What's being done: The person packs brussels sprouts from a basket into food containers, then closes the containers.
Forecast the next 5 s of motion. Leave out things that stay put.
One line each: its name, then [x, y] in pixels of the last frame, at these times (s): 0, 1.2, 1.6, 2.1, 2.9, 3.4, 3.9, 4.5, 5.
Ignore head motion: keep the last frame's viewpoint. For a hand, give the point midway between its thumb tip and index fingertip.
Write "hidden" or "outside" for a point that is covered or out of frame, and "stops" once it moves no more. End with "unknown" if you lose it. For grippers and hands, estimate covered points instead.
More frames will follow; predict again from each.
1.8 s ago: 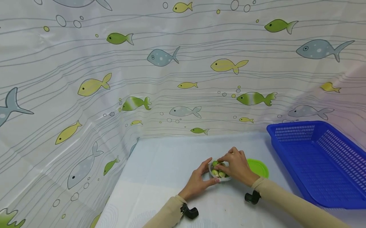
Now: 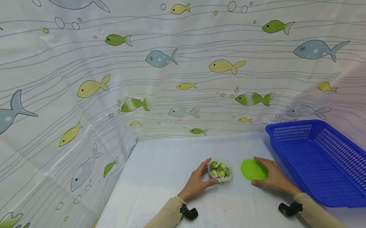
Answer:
round green plastic lid: [254, 170] [254, 168] [250, 163] [240, 160] [222, 165] stops
right hand: [250, 172] [251, 169] [247, 163] [237, 161] [219, 166] stops

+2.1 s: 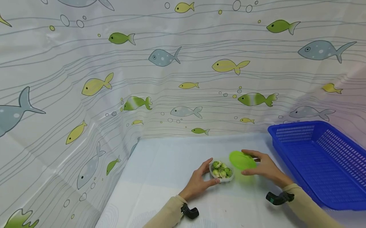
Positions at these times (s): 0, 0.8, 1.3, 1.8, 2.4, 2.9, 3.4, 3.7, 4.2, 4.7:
round green plastic lid: [242, 161] [224, 166] [223, 167] stops
right hand: [239, 161] [221, 166] [219, 168] [219, 168] [219, 166] stops

